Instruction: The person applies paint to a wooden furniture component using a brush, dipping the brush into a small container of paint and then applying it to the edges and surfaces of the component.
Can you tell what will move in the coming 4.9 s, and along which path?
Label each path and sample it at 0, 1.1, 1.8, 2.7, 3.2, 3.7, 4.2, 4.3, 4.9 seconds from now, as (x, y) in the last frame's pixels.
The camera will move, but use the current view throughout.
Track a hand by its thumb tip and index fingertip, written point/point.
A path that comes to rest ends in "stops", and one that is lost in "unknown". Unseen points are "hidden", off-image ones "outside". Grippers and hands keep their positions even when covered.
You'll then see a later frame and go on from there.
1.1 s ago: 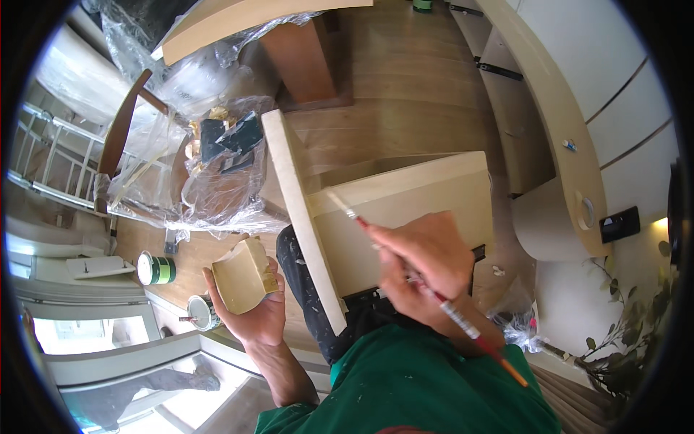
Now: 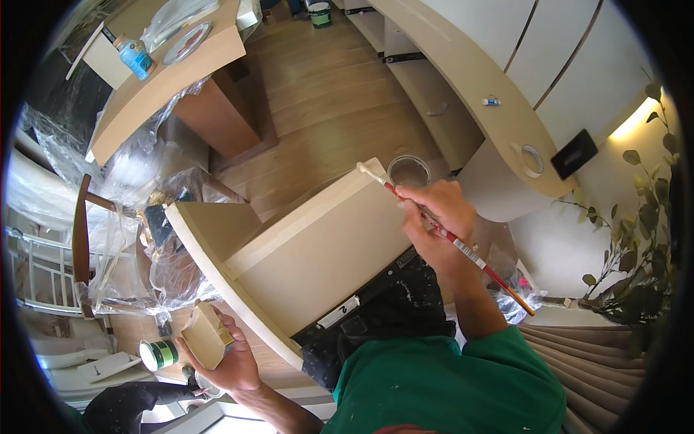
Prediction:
thin red paintbrush: (447, 235) (532, 196) (539, 201) (249, 345) (237, 365) (235, 369) (234, 369) stops
small beige paint container: (206, 335) (189, 268) (194, 255) (183, 266) stops
strip of masking tape: (301, 217) (301, 217) (301, 217) (301, 217) (301, 217) (309, 206) (308, 206) (311, 205) (321, 219)
left hand: (180, 341)/(194, 306) (171, 281)/(176, 265) (175, 263)/(174, 264) (186, 336)/(217, 326) (187, 352)/(206, 347) (190, 358)/(206, 353) (190, 359)/(206, 354) (190, 359)/(205, 354) (185, 357)/(199, 350)
right hand: (406, 204)/(402, 192) (520, 173)/(512, 156) (532, 181)/(525, 161) (256, 346)/(206, 329) (263, 284)/(255, 271) (249, 271)/(244, 270) (247, 274)/(242, 270) (248, 273)/(241, 269) (361, 227)/(363, 216)

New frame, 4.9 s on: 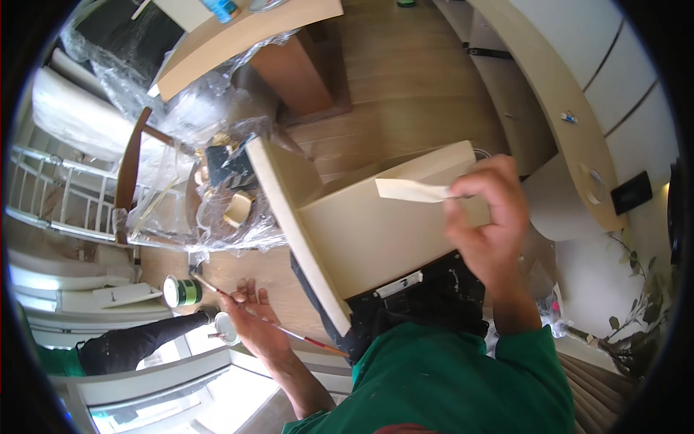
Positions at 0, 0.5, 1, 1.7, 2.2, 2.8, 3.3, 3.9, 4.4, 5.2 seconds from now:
thin red paintbrush: (264, 319) (234, 313) (233, 251) (314, 192) (420, 220) (149, 143) (156, 170) (604, 187) (615, 201) (579, 222)
strip of masking tape: (407, 189) (549, 167) (536, 125) (566, 204) (495, 162) (312, 99) (215, 59) (204, 182) (208, 168) (212, 177)
left hand: (219, 302)/(236, 297) (190, 287)/(209, 282) (193, 220)/(240, 232) (305, 164)/(359, 203) (489, 115)/(507, 191) (83, 47)/(177, 11) (70, 48)/(139, 15) (174, 162)/(170, 163) (205, 173)/(206, 172) (202, 183)/(198, 172)
right hand: (448, 205)/(456, 194) (629, 196)/(631, 187) (614, 116)/(610, 114) (604, 193)/(603, 189) (546, 59)/(544, 48) (583, 105)/outside (144, 223)/(167, 211) (600, 188)/(595, 185) (618, 199)/(611, 192) (598, 211)/(591, 207)

